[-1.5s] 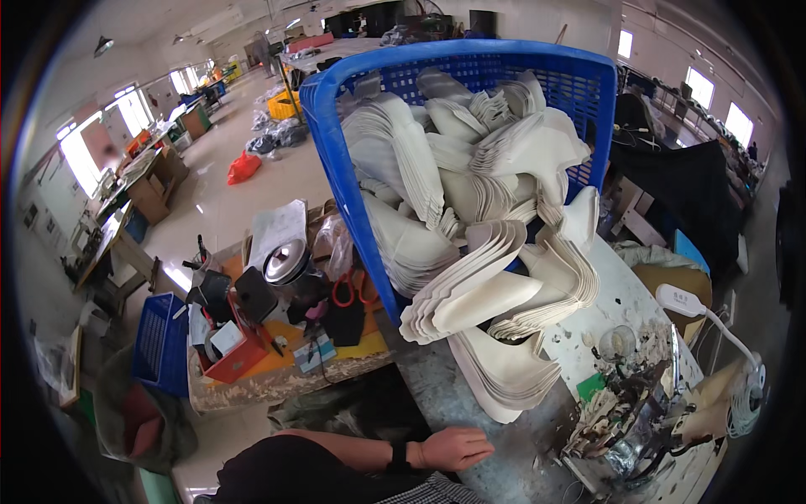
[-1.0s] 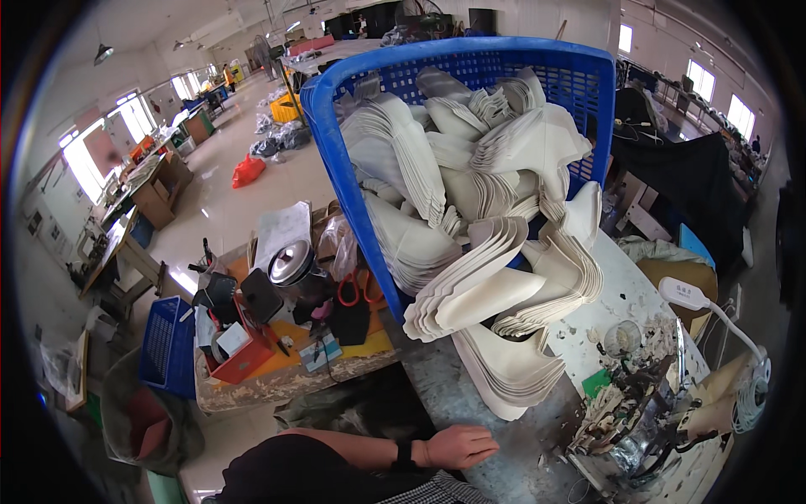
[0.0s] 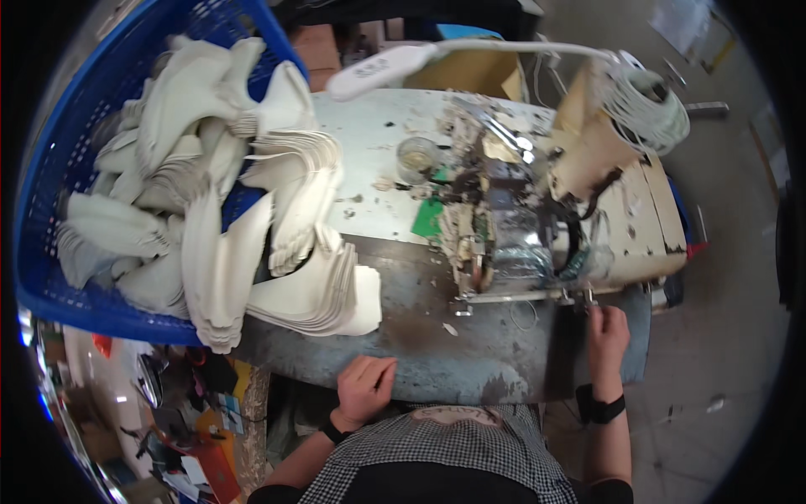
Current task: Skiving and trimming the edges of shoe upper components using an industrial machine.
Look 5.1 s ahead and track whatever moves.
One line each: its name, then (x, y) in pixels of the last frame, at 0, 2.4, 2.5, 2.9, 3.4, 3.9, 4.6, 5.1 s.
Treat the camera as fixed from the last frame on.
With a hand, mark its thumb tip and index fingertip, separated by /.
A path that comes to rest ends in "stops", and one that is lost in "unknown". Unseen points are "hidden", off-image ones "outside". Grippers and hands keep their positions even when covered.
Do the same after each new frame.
large metal star-shaped adjustment knob: (589, 302) (576, 307) (576, 307) (582, 306) (573, 306) (576, 296) (575, 306) (582, 307)
left hand: (390, 366)/(392, 362) (374, 355)/(377, 353) (373, 355)/(376, 353) (374, 355)/(377, 352) (371, 352)/(373, 349) (372, 353)/(375, 350) (370, 353)/(373, 350) (366, 353)/(368, 350)
right hand: (592, 309)/(603, 312) (587, 294)/(568, 316) (587, 294)/(571, 315) (581, 306)/(586, 304) (580, 295)/(568, 315) (560, 308)/(576, 300) (574, 296)/(566, 312) (554, 310)/(575, 295)

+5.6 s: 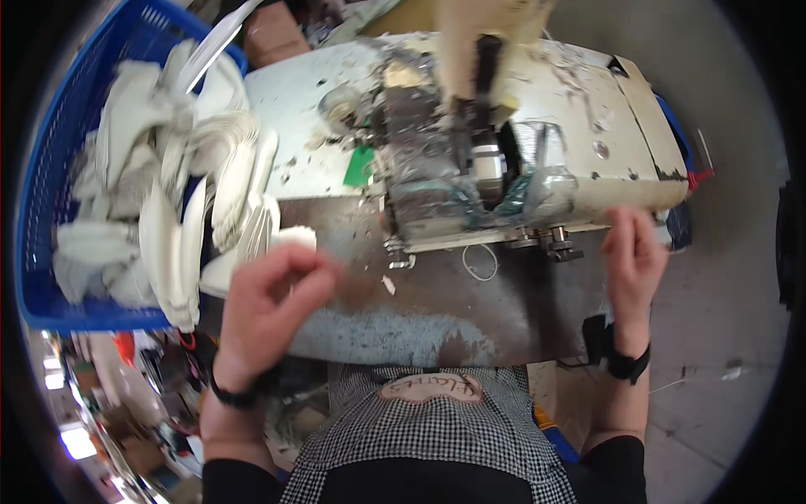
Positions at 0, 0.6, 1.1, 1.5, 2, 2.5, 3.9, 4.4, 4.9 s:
left hand: (326, 276)/(333, 267) (416, 149)/(433, 152) (430, 187)/(434, 191) (444, 193)/(456, 193) (466, 205)/(474, 212) (451, 218)/(466, 223) (431, 205)/(437, 205) (408, 168)/(411, 176) (380, 199)/(377, 193)
right hand: (612, 212)/(607, 210) (583, 124)/(582, 122) (589, 128)/(593, 129) (595, 142)/(604, 149) (602, 169)/(613, 168) (602, 169)/(615, 173) (600, 153)/(606, 150) (586, 134)/(585, 132) (669, 185)/(668, 185)

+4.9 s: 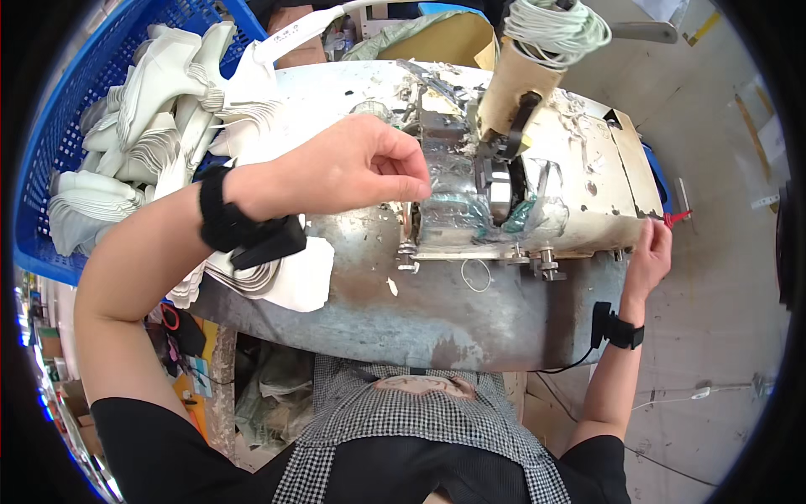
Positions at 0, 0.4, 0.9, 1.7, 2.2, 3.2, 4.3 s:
left hand: (418, 201)/(412, 197) (473, 346)/(466, 341) (506, 271)/(504, 281) (525, 256)/(509, 261) stops
right hand: (646, 223)/(646, 223) (638, 244)/(628, 252) (620, 258)/(608, 274) stops

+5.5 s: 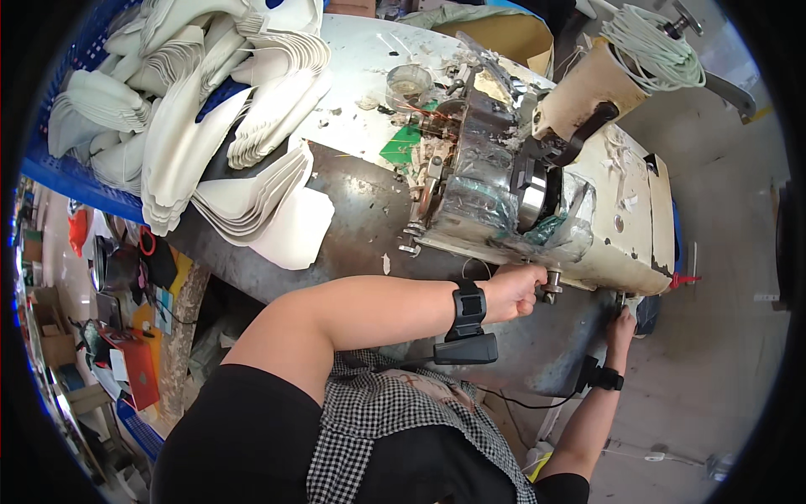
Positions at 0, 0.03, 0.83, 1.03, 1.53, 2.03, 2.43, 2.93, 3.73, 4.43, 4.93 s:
left hand: (545, 279)/(530, 276) (546, 279)/(531, 276) (561, 277)/(552, 282) (564, 277)/(557, 283) (563, 277)/(555, 287) (562, 280)/(552, 285) (560, 278)/(550, 285) (558, 279)/(548, 286) (537, 281)/(525, 283) (531, 280)/(518, 282) (532, 279)/(519, 280)
right hand: (615, 314)/(619, 313) (615, 314)/(619, 313) (634, 307)/(624, 319) (632, 312)/(626, 321) (628, 317)/(628, 322) (636, 311)/(623, 321) (637, 309)/(623, 321) (635, 310)/(622, 322) (620, 309)/(607, 319) stops

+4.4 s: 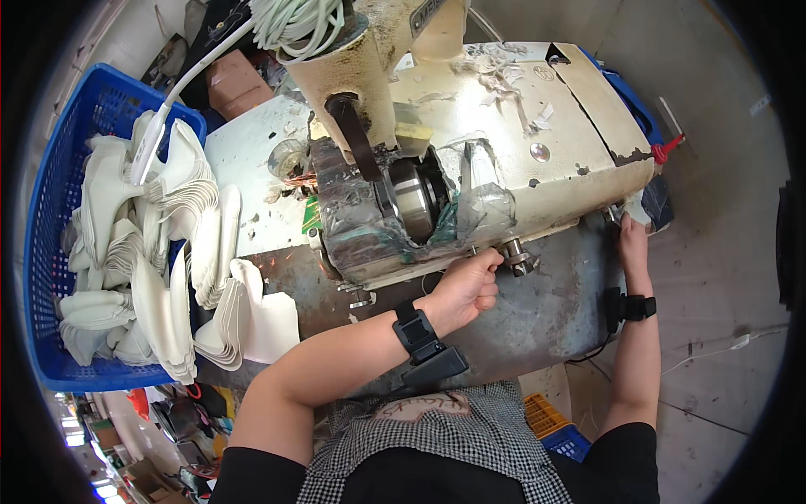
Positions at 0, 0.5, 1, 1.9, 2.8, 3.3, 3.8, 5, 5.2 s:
left hand: (501, 256)/(488, 266) (500, 255)/(488, 264) (500, 255)/(488, 264) (496, 247)/(482, 263) (499, 256)/(486, 272) (418, 313)/(416, 316) (384, 324)/(381, 325) (358, 330)/(375, 334) (351, 339)/(370, 327)
right hand: (625, 213)/(619, 226) (625, 211)/(616, 230) (624, 211)/(615, 228) (620, 210)/(612, 226) (616, 206)/(620, 214) (523, 260)/(533, 245) (522, 251)/(518, 254) (514, 197)/(531, 185) (513, 271)/(523, 270)

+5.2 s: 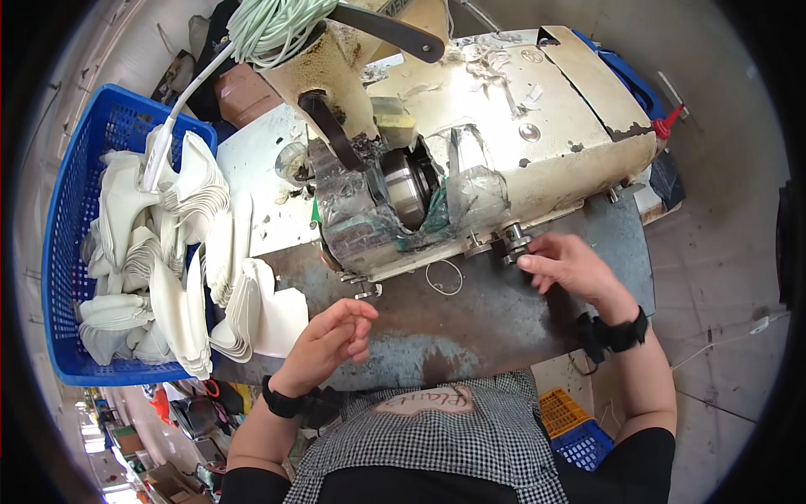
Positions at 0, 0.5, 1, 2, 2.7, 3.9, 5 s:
large metal star-shaped adjustment knob: (518, 249) (521, 247) (523, 245) (559, 233) (549, 239) (569, 226) (543, 234)
left hand: (357, 329)/(374, 318) (360, 343)/(373, 332) (307, 333)/(298, 323) (284, 364)/(280, 345) (298, 354)/(294, 332) (215, 318)/(199, 300) (215, 314)/(199, 300)
right hand: (515, 257)/(528, 257) (518, 255)/(524, 240) (521, 249)/(531, 227) (565, 225)/(567, 217) (547, 235)/(555, 218) (572, 217)/(578, 202) (553, 230)/(562, 216)

